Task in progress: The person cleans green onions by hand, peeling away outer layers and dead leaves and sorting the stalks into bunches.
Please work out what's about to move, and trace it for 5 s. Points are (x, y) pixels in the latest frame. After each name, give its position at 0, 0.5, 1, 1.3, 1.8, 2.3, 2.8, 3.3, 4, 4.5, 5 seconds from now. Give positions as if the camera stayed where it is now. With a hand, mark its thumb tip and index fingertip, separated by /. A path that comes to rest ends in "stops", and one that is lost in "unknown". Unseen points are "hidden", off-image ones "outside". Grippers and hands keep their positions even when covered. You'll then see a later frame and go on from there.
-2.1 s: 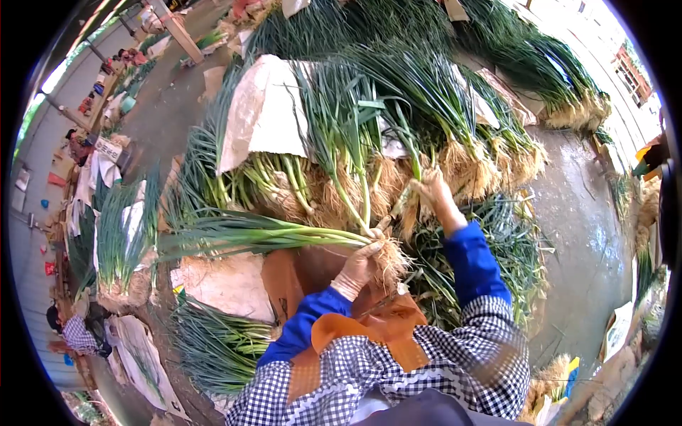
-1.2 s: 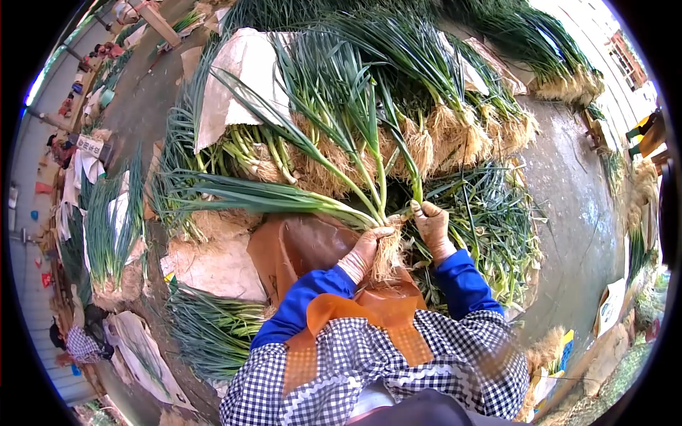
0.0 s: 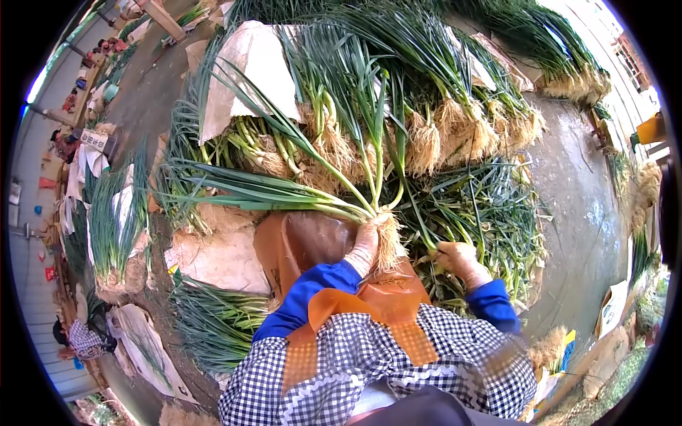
bunch of green onions: (343, 192) (352, 185) (343, 184) (356, 190) (357, 185) (347, 179) (356, 183) (355, 181) (359, 175) (348, 169) (359, 185)
green onion with roots: hidden hidden (425, 129) (407, 163) (402, 161) hidden hidden hidden hidden hidden hidden
green onion with roots: hidden hidden hidden (429, 86) (429, 86) (418, 110) (403, 165) (397, 164) (400, 162) hidden hidden
green onion with roots: hidden hidden hidden hidden hidden hidden hidden hidden (460, 93) (455, 87) (415, 152)
left hand: (386, 215)/(388, 211) (390, 230)/(400, 220) (385, 216)/(390, 206) (398, 226)/(401, 222) (392, 225)/(400, 219) (393, 218)/(396, 208) (387, 217)/(395, 213) (378, 214)/(391, 211) (375, 215)/(389, 209) (380, 210)/(386, 197) (395, 224)/(403, 218)
right hand: (433, 262)/(442, 259) (391, 176)/(396, 177) (425, 159)/(425, 157) (405, 193)/(401, 200) (430, 242)/(437, 242) (416, 144)/(422, 147) (411, 206)/(410, 217) (395, 177)/(388, 178) (453, 237)/(459, 239) (464, 120)/(466, 118) (404, 172)/(415, 180)

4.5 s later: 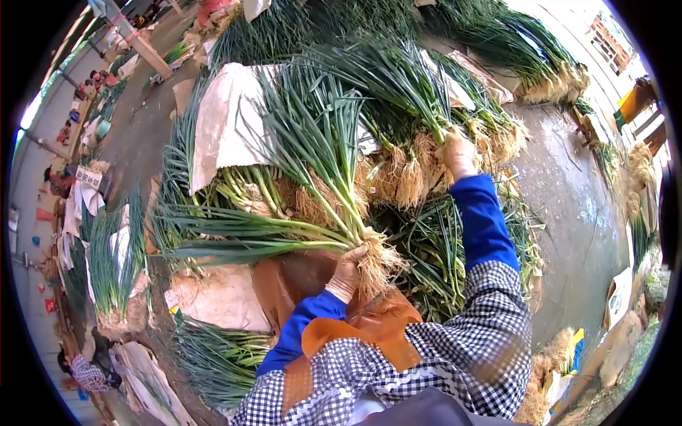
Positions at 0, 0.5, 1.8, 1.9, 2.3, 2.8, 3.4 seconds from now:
bunch of green onions: (332, 211) (345, 225) stops
green onion with roots: (428, 119) (394, 190) (418, 194) (413, 190) (377, 191) stops
left hand: (366, 248)/(371, 235) (382, 259)/(390, 252) (373, 253)/(376, 245) (371, 253)/(375, 244) (372, 255)/(377, 247) (371, 254)/(379, 247) (370, 251)/(373, 244)
right hand: (442, 149)/(444, 145) (387, 207)/(399, 214) (406, 231)/(404, 228) (399, 215)/(392, 216) (382, 201)/(375, 200) (388, 193)/(380, 193) (404, 239)/(414, 241)

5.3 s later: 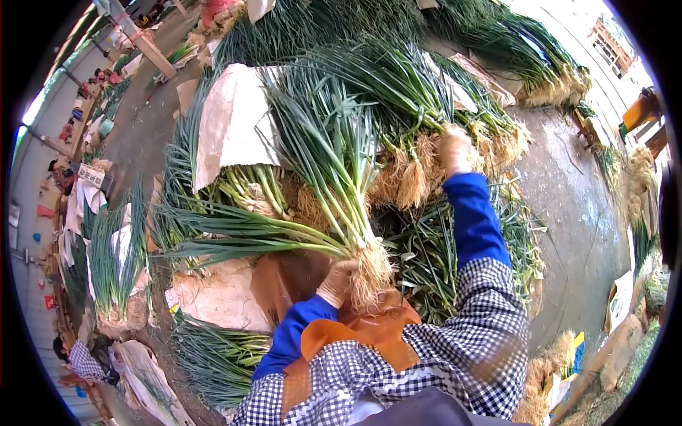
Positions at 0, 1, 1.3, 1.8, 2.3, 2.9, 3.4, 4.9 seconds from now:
bunch of green onions: (336, 208) (343, 218) (343, 217) (331, 218) (341, 215) (334, 222) (344, 213) (340, 209)
green onion with roots: (424, 115) (378, 185) (381, 192) (375, 187) hidden hidden hidden hidden
left hand: (358, 261)/(368, 245) (371, 262)/(378, 255) (362, 258)/(370, 249) (349, 263)/(363, 249) (361, 252)/(368, 243) (356, 264)/(367, 255) (356, 256)/(369, 248) (351, 259)/(361, 247)
right hand: (441, 146)/(444, 140) (374, 204)/(381, 194) (414, 287)/(413, 287) (380, 178)/(379, 181) (439, 306)/(439, 303) (377, 185)/(369, 186) (405, 190)/(387, 185) (382, 210)/(377, 209)

